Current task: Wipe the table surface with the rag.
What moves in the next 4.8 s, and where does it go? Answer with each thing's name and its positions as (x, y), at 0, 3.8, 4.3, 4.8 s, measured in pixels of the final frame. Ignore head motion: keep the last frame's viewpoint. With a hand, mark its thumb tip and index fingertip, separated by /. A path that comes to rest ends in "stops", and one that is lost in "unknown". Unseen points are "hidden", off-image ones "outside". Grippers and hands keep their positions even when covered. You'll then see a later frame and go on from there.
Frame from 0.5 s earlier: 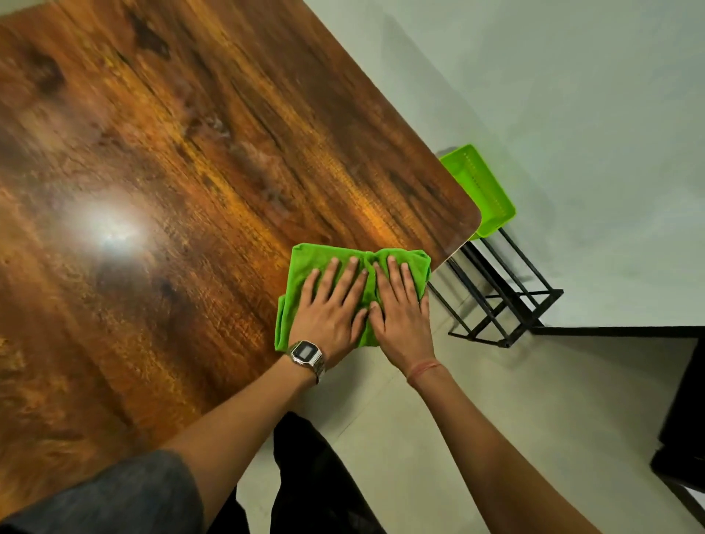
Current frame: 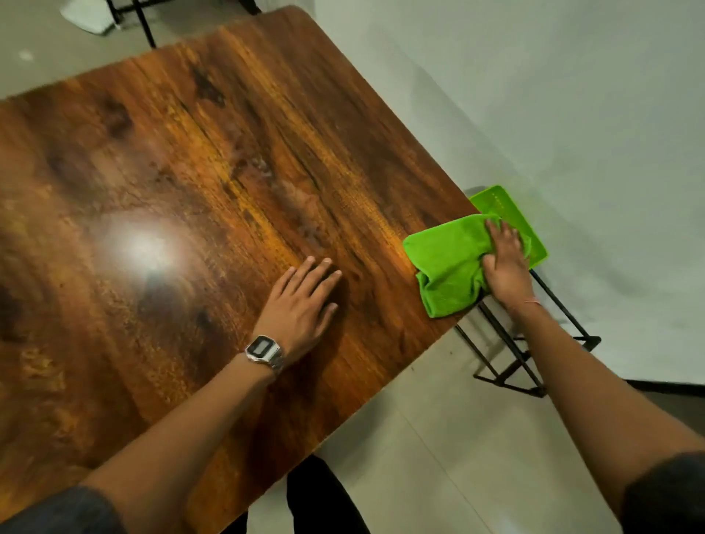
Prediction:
green rag: (457, 262) outside outside outside
right hand: (488, 258)/(492, 225) outside outside outside

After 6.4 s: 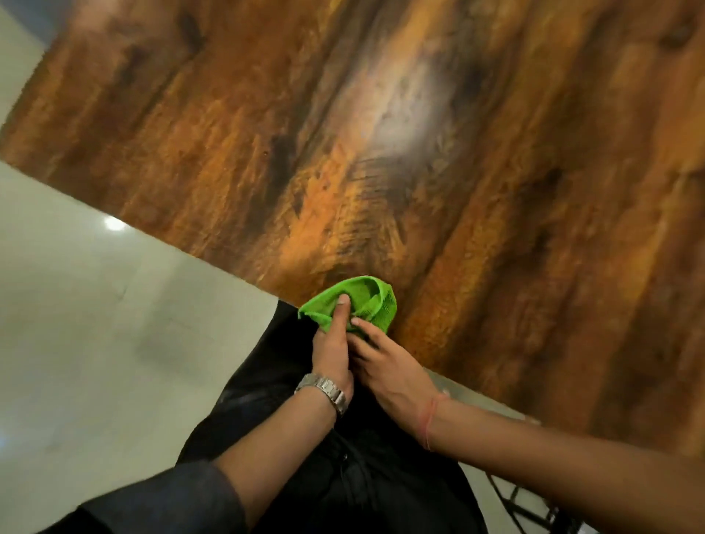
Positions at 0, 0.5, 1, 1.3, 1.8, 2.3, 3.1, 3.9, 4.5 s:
green rag: (352, 304) (423, 345) (490, 380) (472, 374) (608, 436) outside outside outside outside
left hand: (349, 297)/(359, 306) (425, 335)/(435, 346) (500, 371)/(475, 366) (615, 337)/(655, 318) (638, 341)/(687, 326) (642, 344)/(687, 327) outside outside outside
right hand: (365, 375)/(335, 342) (462, 416)/(464, 397) (487, 374)/(474, 364) (508, 381)/(491, 383) (667, 462)/(639, 464) outside outside outside outside

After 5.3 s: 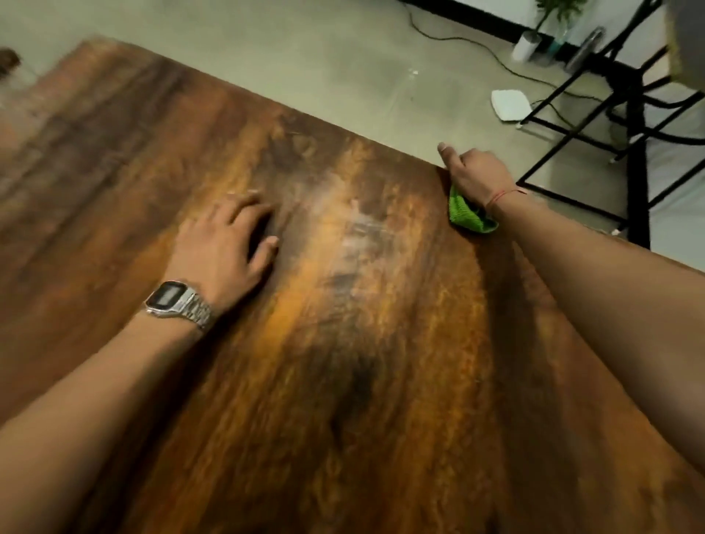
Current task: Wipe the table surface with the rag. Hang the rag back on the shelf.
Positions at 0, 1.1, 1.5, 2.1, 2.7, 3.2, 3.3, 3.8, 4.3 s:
green rag: (468, 212) (290, 417) hidden hidden hidden hidden hidden hidden hidden
left hand: (276, 241)/(268, 212) (231, 353)/(273, 313) unknown
right hand: (441, 145)/(460, 185) (338, 528)/outside unknown

